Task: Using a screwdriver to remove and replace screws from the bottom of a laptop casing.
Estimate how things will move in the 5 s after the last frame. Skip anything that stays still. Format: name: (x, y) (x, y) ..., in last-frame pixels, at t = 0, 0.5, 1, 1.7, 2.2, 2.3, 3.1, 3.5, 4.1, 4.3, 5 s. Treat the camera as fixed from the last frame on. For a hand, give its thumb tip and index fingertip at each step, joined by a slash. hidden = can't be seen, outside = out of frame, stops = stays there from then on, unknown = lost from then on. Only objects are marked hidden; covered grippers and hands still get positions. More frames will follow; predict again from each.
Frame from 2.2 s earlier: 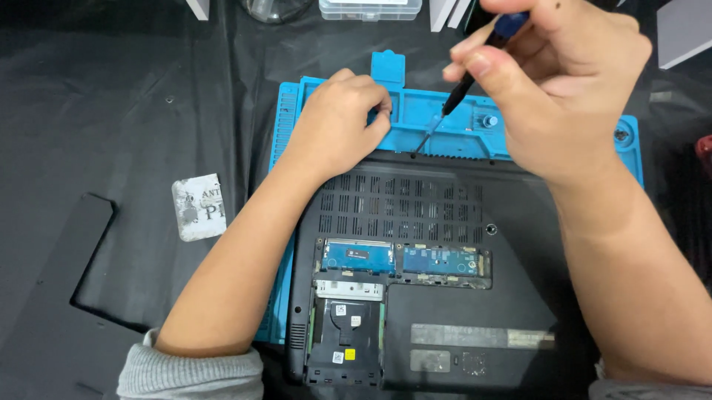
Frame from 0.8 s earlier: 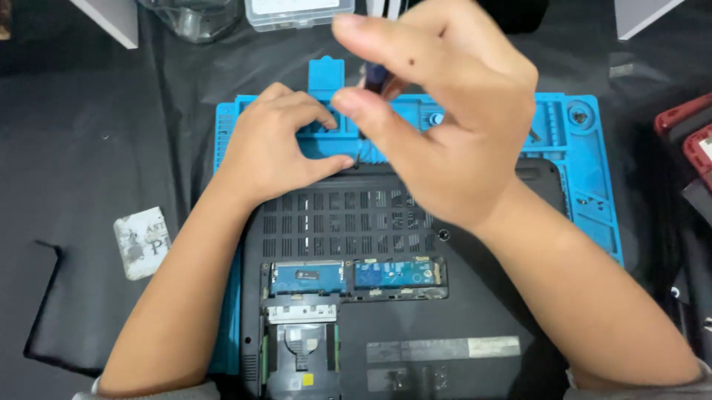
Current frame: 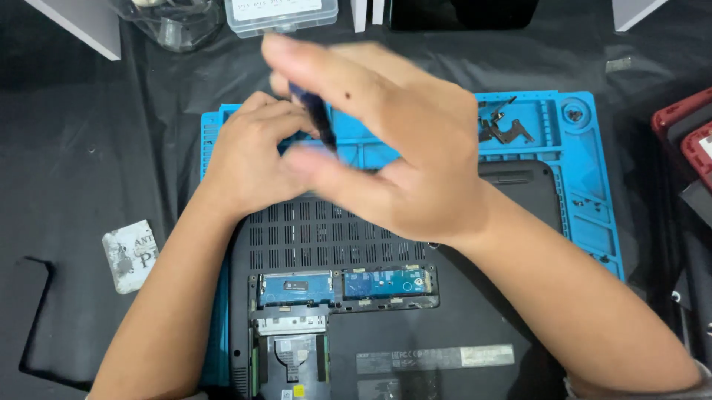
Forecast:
precision screwdriver with black and blue handle: (320, 120) (326, 91) (320, 99) (317, 99) (317, 112) (311, 100) (353, 93) (365, 89) (351, 97) (366, 90) (344, 109)
left hand: (321, 170)/(315, 138) (325, 174)/(310, 137) (326, 176)/(308, 139) (325, 177)/(307, 139) (325, 177)/(308, 140) (325, 177)/(306, 141) (305, 169)/(312, 141) (306, 169)/(311, 142) (306, 168)/(312, 142) (306, 167)/(312, 142) (303, 161)/(310, 138)
right hand: (311, 114)/(301, 49) (317, 100)/(332, 28) (308, 118)/(289, 38) (329, 108)/(323, 34) (298, 123)/(285, 44) (304, 112)/(320, 19) (373, 59)/outside (386, 51)/outside (372, 60)/outside (388, 50)/outside (349, 83)/(373, 15)

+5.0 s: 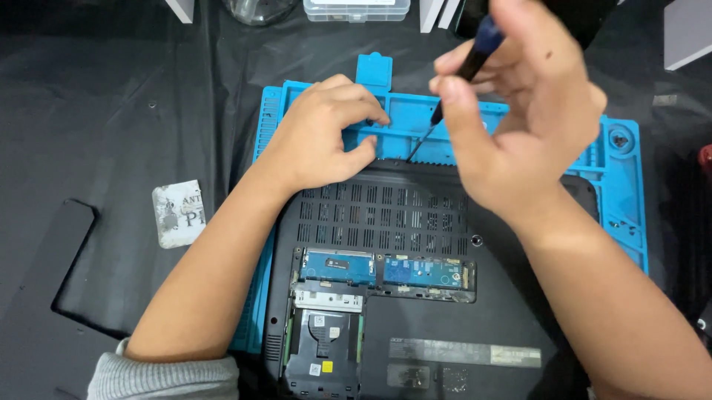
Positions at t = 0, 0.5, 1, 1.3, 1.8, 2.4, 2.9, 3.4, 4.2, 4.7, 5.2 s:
precision screwdriver with black and blue handle: (449, 96) (414, 123) (355, 227) (382, 202) (359, 210) (344, 232) (342, 217) (346, 209) (401, 163) (580, 91) (563, 97)
left hand: (371, 145)/(381, 124) (367, 134)/(377, 118) (367, 116)/(378, 119) (382, 199)/(381, 193) (395, 167)/(398, 149) (397, 113)/(392, 106) (379, 95)/(382, 111) (389, 142)/(390, 152) (374, 114)/(371, 113) (375, 123)/(370, 122) (385, 120)/(366, 122)
right hand: (457, 73)/(512, 10) (395, 131)/(414, 94) (352, 221)/(366, 213) (333, 251)/(327, 246) (327, 246)/(327, 254) (308, 284)/(308, 272) (308, 262)/(315, 256) (303, 255)/(307, 246) (403, 157)/(398, 150) (611, 55)/(620, 51) (584, 65)/(592, 62)

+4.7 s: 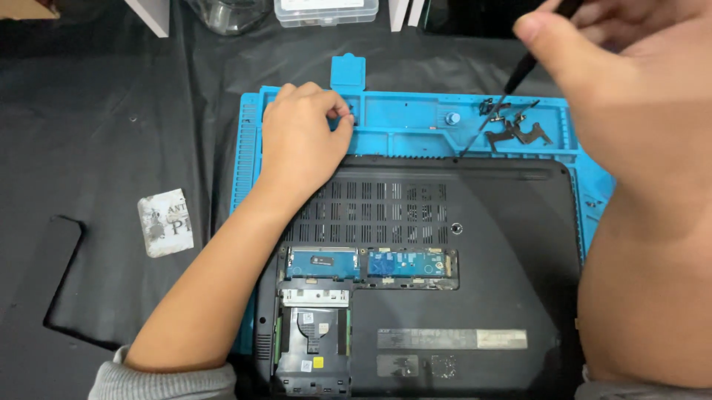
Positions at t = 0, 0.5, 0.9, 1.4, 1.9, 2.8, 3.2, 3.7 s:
precision screwdriver with black and blue handle: (524, 68) (511, 75) (500, 83) (507, 86) (504, 87) (510, 83) (499, 82) (497, 82)
right hand: (546, 32)/(554, 27) (525, 44)/(531, 40) (508, 68)/(537, 53) (526, 64)/(529, 53) (523, 65)/(510, 39) (538, 24)/(529, 31) (552, 56)/(553, 50) (541, 62)/(547, 49)

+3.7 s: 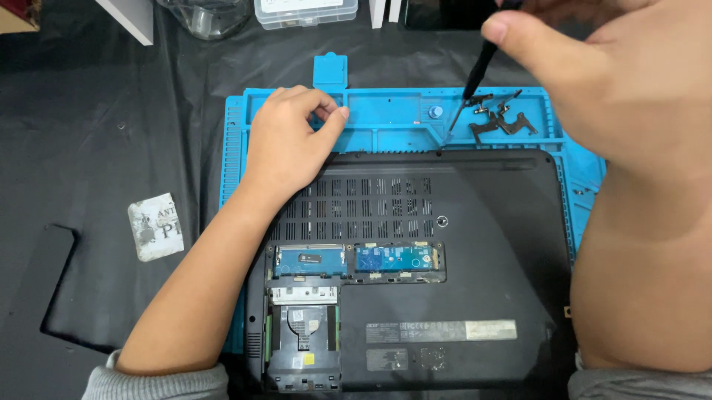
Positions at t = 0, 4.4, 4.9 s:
precision screwdriver with black and blue handle: (481, 67) (610, 50) (605, 55)
left hand: (345, 113)/(332, 120) (289, 123)/(285, 123) (294, 124)/(290, 123)
right hand: (525, 43)/(530, 28) (701, 30)/(697, 3) unknown

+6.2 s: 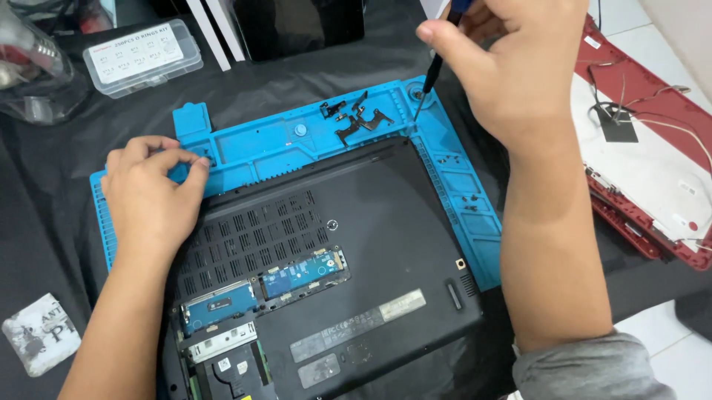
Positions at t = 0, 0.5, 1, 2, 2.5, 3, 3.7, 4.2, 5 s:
precision screwdriver with black and blue handle: (435, 67) (433, 72) (436, 64) (458, 58) (451, 58) (459, 56) (450, 64) stops
left hand: (203, 166)/(196, 167) (204, 165)/(196, 168) (204, 162)/(194, 167) (410, 131)/(422, 103) (443, 83)/(449, 55) (447, 73)/(453, 56) (458, 77)/(439, 67) (446, 95)/(442, 76) (449, 89)/(441, 71)
right hand: (439, 35)/(457, 29) (427, 34)/(438, 9) (443, 37)/outside (482, 27)/(462, 15) (454, 33)/(459, 27) (471, 40)/(486, 22) (481, 34)/(473, 21) (469, 22)/(470, 18) (458, 30)/(471, 16)

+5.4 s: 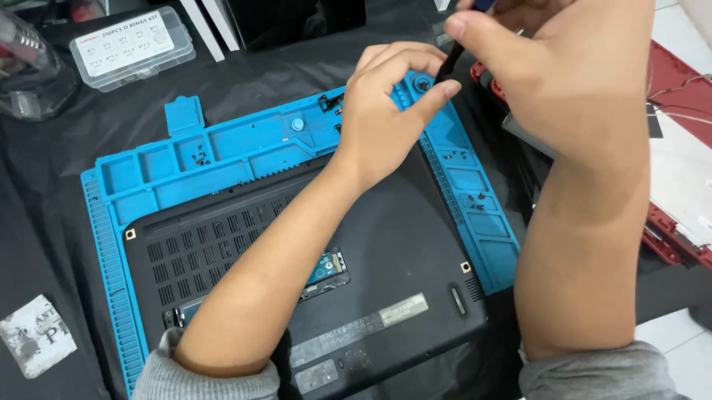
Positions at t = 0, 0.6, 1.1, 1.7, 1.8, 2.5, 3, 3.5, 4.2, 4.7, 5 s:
left hand: (449, 87)/(443, 71) (439, 84)/(442, 67) (443, 92)/(442, 69) (433, 96)/(435, 68) (417, 101)/(426, 74) (397, 129)/(406, 125) (399, 130)/(406, 125) stops
right hand: (474, 37)/(481, 19) (478, 14)/(483, 5) (484, 23)/(485, 16) (463, 11)/(472, 10) (485, 14)/(482, 12) (478, 6)/(489, 14) (478, 18)/(484, 21) (475, 10)/(479, 7) (457, 23)/(479, 16) (472, 22)/(477, 10) (470, 14)/(478, 8)

